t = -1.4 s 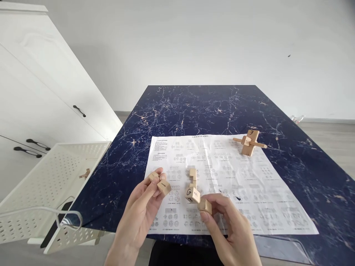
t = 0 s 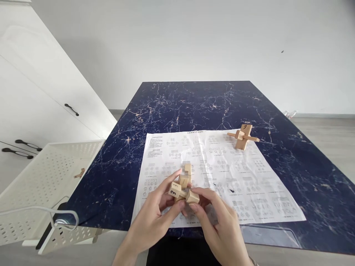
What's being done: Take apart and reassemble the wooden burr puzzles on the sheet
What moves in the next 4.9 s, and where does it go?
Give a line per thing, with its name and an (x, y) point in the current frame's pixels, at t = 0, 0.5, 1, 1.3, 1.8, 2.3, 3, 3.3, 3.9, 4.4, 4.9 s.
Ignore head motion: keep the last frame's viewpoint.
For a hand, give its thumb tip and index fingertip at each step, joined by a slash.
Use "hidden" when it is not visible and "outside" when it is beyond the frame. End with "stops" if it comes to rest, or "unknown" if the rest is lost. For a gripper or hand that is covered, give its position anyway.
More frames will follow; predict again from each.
notched wooden block marked 1: (183, 185) (183, 189) (184, 207) (185, 211) (187, 214) (182, 206) (182, 208) (182, 209) (167, 185) (170, 188) (170, 188)
notched wooden block marked 2: (188, 170) (188, 170) (188, 170) (188, 170) (188, 170) (188, 170) (188, 170) (188, 170) (188, 170) (189, 185) (187, 188)
notched wooden block marked 3: (184, 194) (183, 197) (185, 196) (186, 198) (185, 203) (182, 197) (182, 198) (182, 199) (165, 181) stops
left hand: (186, 199)/(183, 171) (187, 206)/(185, 176) (186, 200)/(191, 186) (185, 198)/(189, 193) (193, 215)/(193, 196) (196, 227)/(191, 185) (197, 231)/(193, 188) (197, 232)/(192, 189) (178, 191)/(169, 171) (182, 196)/(172, 171) (181, 195)/(172, 172)
right hand: (193, 203)/(190, 193) (194, 203)/(189, 196) (196, 199)/(192, 199) (198, 197)/(193, 205) (197, 193)/(195, 200) (190, 200)/(186, 195) (190, 201)/(185, 196) (191, 202)/(185, 199) (195, 196)/(193, 180) (192, 193)/(192, 183) (192, 193)/(187, 183)

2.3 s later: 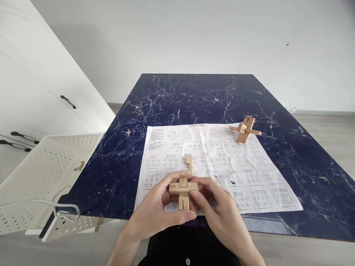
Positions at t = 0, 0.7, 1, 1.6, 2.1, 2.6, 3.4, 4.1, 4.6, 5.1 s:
notched wooden block marked 1: (184, 196) (184, 198) (183, 199) (168, 176) (172, 179) (171, 179) (171, 184) (173, 188) (176, 195) (180, 199)
notched wooden block marked 2: (190, 164) (190, 164) (190, 164) (190, 164) (190, 176) (188, 179) (186, 181) (192, 189) (191, 202) (190, 199)
notched wooden block marked 3: (184, 188) (183, 189) (183, 190) (166, 172) (169, 172) (168, 172) (169, 175) (171, 178) (174, 185) (179, 188)
left hand: (197, 215)/(193, 176) (198, 219)/(194, 179) (199, 220)/(193, 180) (180, 181)/(170, 163) (183, 186)/(174, 163) (183, 185)/(173, 163) (183, 192)/(173, 165) (188, 199)/(174, 167) (189, 211)/(176, 170) (192, 210)/(185, 176)
right hand: (192, 190)/(187, 185) (191, 191)/(186, 187) (192, 193)/(186, 190) (196, 187)/(194, 171) (194, 184)/(193, 174) (193, 184)/(188, 175) (198, 178)/(192, 177) (188, 204)/(193, 172) (194, 205)/(183, 178) (192, 201)/(179, 181)

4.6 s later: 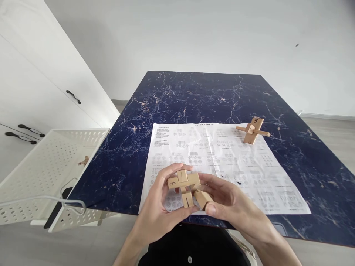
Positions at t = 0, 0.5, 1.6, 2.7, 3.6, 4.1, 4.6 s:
notched wooden block marked 1: (185, 191) (190, 195) (191, 203) (267, 156) stops
notched wooden block marked 2: (202, 198) (201, 195) (188, 195) (263, 152) stops
notched wooden block marked 3: (184, 181) (188, 185) (196, 187) (273, 156) stops
left hand: (197, 207)/(184, 167) (199, 207)/(193, 172) (205, 217)/(196, 173) (197, 199)/(197, 176) (175, 134)/(172, 136) (173, 135)/(170, 139) (172, 136)/(170, 138)
right hand: (204, 201)/(190, 175) (201, 198)/(186, 177) (198, 188)/(197, 197) (277, 156)/(278, 173) (243, 181)/(245, 195) (247, 180)/(239, 180) (246, 180)/(240, 183)

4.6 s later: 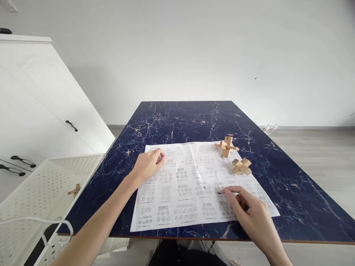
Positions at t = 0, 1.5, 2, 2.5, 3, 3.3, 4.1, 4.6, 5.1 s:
flat slotted wooden piece marked 1: (223, 145) (222, 143) (213, 140) (176, 163) (176, 168) (176, 168) (176, 170) (177, 165) (178, 165)
flat slotted wooden piece marked 2: (230, 148) (228, 145) (216, 139) (179, 163) (178, 167) stops
flat slotted wooden piece marked 3: (227, 146) (226, 145) (214, 140) (177, 164) (177, 169) stops
left hand: (164, 157)/(162, 159) (162, 156)/(160, 159) (164, 154)/(162, 156) (183, 186)/(177, 145) (184, 184)/(180, 153) (184, 183)/(179, 152) (183, 186)/(181, 153) (185, 183)/(182, 154) (185, 184)/(182, 155)
right hand: (225, 191)/(224, 196) (238, 145)/(236, 144) (224, 137)/(222, 141) (189, 159)/(185, 163) (188, 162)/(184, 165) stops

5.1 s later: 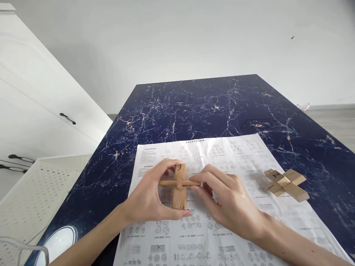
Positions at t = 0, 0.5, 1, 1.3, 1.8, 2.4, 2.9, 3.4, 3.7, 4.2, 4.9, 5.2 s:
flat slotted wooden piece marked 1: (179, 181) (180, 181) (180, 181) (180, 183) (178, 182) (178, 187) (175, 182) (179, 185) (180, 186) (179, 194) (186, 215) (187, 210)
flat slotted wooden piece marked 2: (180, 183) (181, 183) (181, 182) (181, 184) (179, 183) (178, 188) (179, 183) (181, 187) (182, 187) (182, 193) (186, 201) (185, 201)
left hand: (191, 215)/(185, 166) (193, 214)/(185, 166) (192, 212)/(184, 165) (192, 215)/(185, 168) (191, 215)/(184, 166) (192, 225)/(186, 171) (187, 216)/(183, 167) (186, 220)/(184, 169) (187, 218)/(183, 169) (183, 215)/(185, 169) (193, 217)/(190, 175) (192, 213)/(190, 176)
right hand: (197, 184)/(190, 185) (196, 184)/(190, 186) (198, 184)/(192, 186) (197, 184)/(192, 186) (200, 185)/(190, 183) (195, 192)/(190, 190) (201, 186)/(196, 186) (200, 188)/(194, 190) (200, 189)/(195, 190) (198, 196)/(193, 198) (184, 236)/(190, 166) (185, 228)/(189, 168)

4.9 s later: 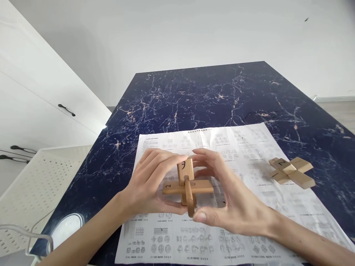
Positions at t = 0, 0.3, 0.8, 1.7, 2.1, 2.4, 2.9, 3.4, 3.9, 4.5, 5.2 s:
flat slotted wooden piece marked 1: (190, 197) (191, 193) (208, 153) (202, 159) stops
flat slotted wooden piece marked 2: (187, 187) (187, 186) (171, 165) (180, 176) (180, 177) (177, 184) (174, 193) (174, 199) (176, 197) (212, 165) (211, 164)
flat slotted wooden piece marked 3: (186, 178) (186, 178) (169, 160) (181, 171) (181, 172) (177, 166) (173, 173) (174, 177) (161, 157) (169, 168) (170, 169)
left hand: (195, 202)/(192, 160) (194, 199)/(193, 161) (181, 177)/(168, 142) (187, 193)/(182, 151) (189, 196)/(182, 152) (183, 188)/(179, 146) (178, 162)/(184, 154) (180, 165)/(187, 160) (161, 144)/(164, 138) (172, 156)/(173, 154) (171, 156)/(174, 150)
right hand: (186, 219)/(192, 153) (186, 212)/(191, 155) (201, 166)/(208, 137) (197, 177)/(191, 175) (198, 179)/(193, 179) (197, 186)/(190, 185) (194, 192)/(187, 191) (195, 197)/(185, 198) (198, 193)/(186, 193) (216, 145)/(214, 153) (211, 151)/(203, 150)

